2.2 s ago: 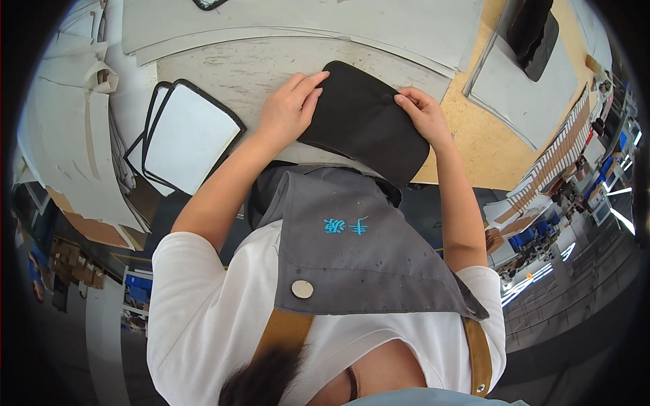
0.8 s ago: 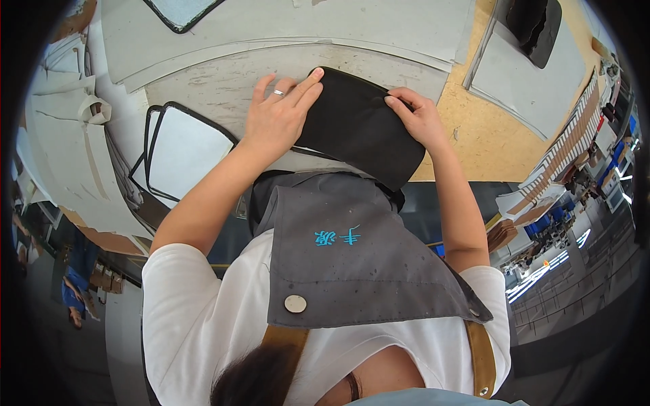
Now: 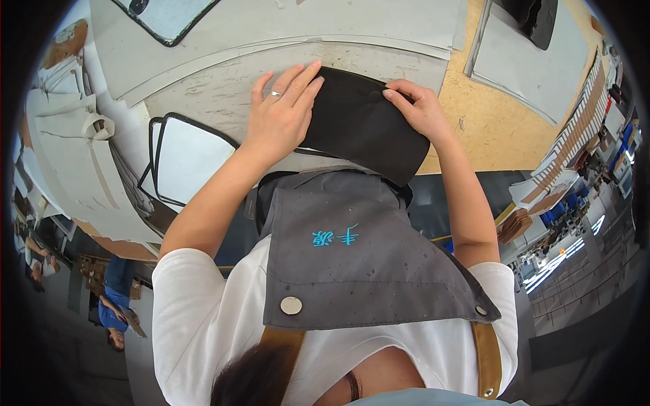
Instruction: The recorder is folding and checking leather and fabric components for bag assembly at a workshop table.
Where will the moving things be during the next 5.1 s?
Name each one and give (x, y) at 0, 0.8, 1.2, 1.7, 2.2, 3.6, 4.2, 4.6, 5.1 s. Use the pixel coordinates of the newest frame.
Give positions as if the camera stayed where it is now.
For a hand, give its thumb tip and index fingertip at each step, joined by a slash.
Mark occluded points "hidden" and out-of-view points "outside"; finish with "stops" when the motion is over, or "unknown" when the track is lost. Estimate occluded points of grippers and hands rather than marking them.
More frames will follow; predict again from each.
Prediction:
left hand: (303, 101)/(319, 82) (323, 109)/(342, 83) (330, 110)/(349, 85) (339, 106)/(367, 85) (351, 109)/(372, 82) (376, 112)/(406, 100) (380, 119)/(407, 107) stops
right hand: (386, 93)/(386, 90) (380, 91)/(382, 90) (401, 106)/(406, 106) (404, 104)/(406, 103) (401, 101)/(403, 100) (406, 110)/(402, 114) (408, 107)/(404, 116) (391, 136)/(389, 143) (388, 127)/(386, 132)

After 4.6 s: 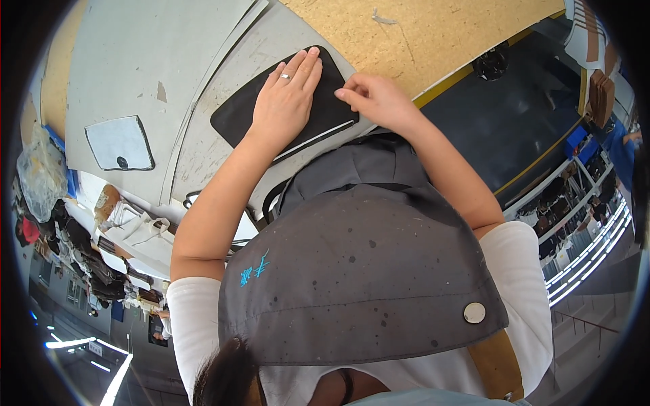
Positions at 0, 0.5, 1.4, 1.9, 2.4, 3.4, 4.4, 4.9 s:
black leather bag panel with lining: (286, 104) (287, 105) (285, 106) (284, 106) (281, 108) (301, 97) (256, 121) (229, 136)
left hand: (306, 88)/(317, 60) (308, 87)/(321, 59) (313, 80)/(325, 60) (307, 98)/(325, 78) (316, 90)/(331, 71) (277, 117)/(264, 97) (227, 96)/(221, 74) (199, 163)/(196, 144)
right hand: (338, 93)/(352, 97) (328, 89)/(338, 91) (335, 82)/(342, 85) (334, 82)/(340, 87) (335, 79)/(341, 84) (364, 63)/(371, 72) (297, 90)/(291, 66) (251, 150)/(240, 128)

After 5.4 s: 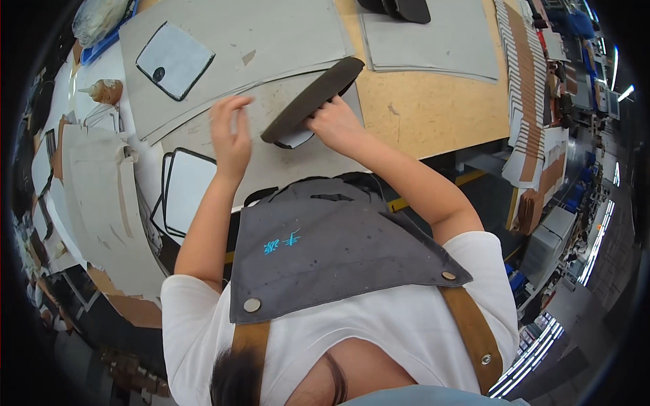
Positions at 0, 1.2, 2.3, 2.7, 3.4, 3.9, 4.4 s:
black leather bag panel with lining: (310, 104) (292, 123) (319, 153) (319, 158) stops
left hand: (247, 114)/(250, 103) (309, 122)/(330, 112) (279, 168)/(278, 162) (278, 159)/(274, 151) (275, 164)/(279, 148) stops
right hand: (315, 124)/(309, 121) (319, 150)/(310, 139) (317, 138)/(316, 132) (313, 144)/(314, 140) stops

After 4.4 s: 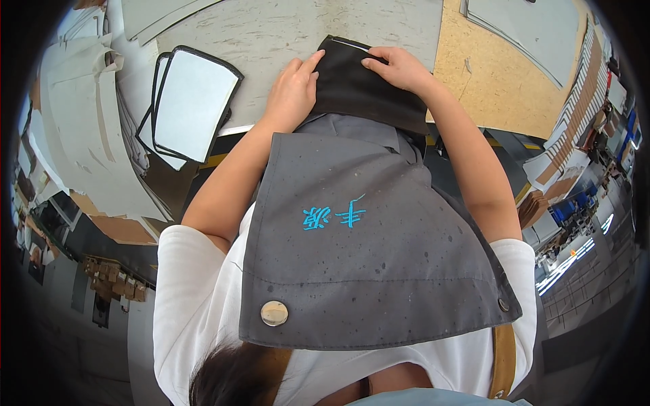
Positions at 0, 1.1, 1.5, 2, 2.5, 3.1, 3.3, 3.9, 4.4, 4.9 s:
left hand: (314, 74)/(323, 52) (310, 71)/(323, 56) (315, 70)/(331, 50) (339, 81)/(354, 60) (340, 79)/(360, 60) (349, 83)/(368, 60) (368, 91)/(385, 71) (361, 86)/(379, 68) (382, 96)/(404, 81) (381, 92)/(401, 80)
right hand: (365, 61)/(370, 60) (384, 77)/(397, 74) (362, 55)/(369, 57) (359, 54)/(368, 54) (401, 74)/(404, 70) (396, 73)/(400, 71) (392, 72)/(400, 69) (406, 83)/(408, 90) (403, 83)/(409, 88) (411, 78)/(410, 82)

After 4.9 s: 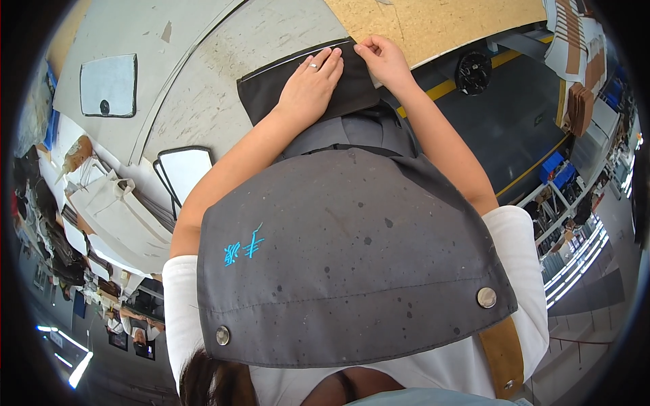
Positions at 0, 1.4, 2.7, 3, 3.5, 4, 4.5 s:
black leather bag panel with lining: (309, 83) (308, 85) (304, 53) (250, 94) (231, 112) (240, 122) (241, 122)
left hand: (330, 83)/(339, 59) (296, 94)/(301, 66) (297, 85)/(310, 68) (207, 114)/(201, 99) (191, 140)/(182, 130) (193, 148)/(189, 135) (201, 139)/(194, 131)
right hand: (353, 49)/(358, 52) (357, 70)/(342, 51) (357, 61)/(352, 66) (344, 17)/outside (322, 36)/(315, 21) (314, 69)/(305, 53) (301, 83)/(286, 62)

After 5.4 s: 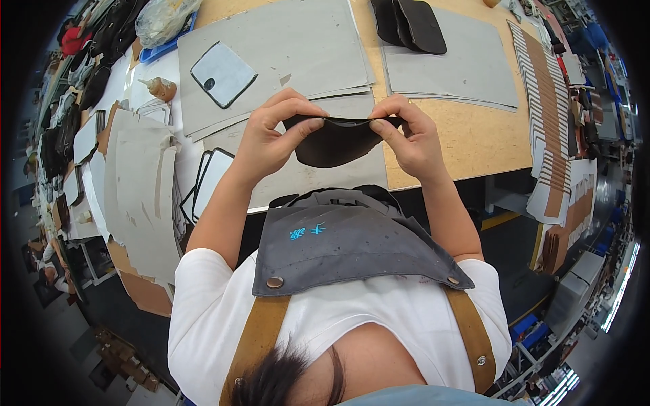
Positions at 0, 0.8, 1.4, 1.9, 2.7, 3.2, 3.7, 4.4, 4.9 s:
black leather bag panel with lining: (338, 139) (338, 140) (347, 131) (343, 151) (342, 155) (341, 140) (340, 135) (325, 125) (324, 128)
left hand: (318, 126)/(323, 118) (319, 121)/(325, 114) (321, 115)/(327, 109) (321, 121)/(329, 119) (345, 143)/(347, 134) (351, 145)/(350, 137) (348, 139)/(339, 131) (342, 127)/(338, 121) (317, 96)/(317, 84)
right hand: (373, 125)/(374, 120) (374, 123)/(373, 115) (373, 127)/(373, 116) (370, 132)/(369, 123) (353, 148)/(363, 136) (356, 148)/(364, 140) (360, 141)/(366, 133) (351, 130)/(356, 128) (363, 111)/(365, 108)

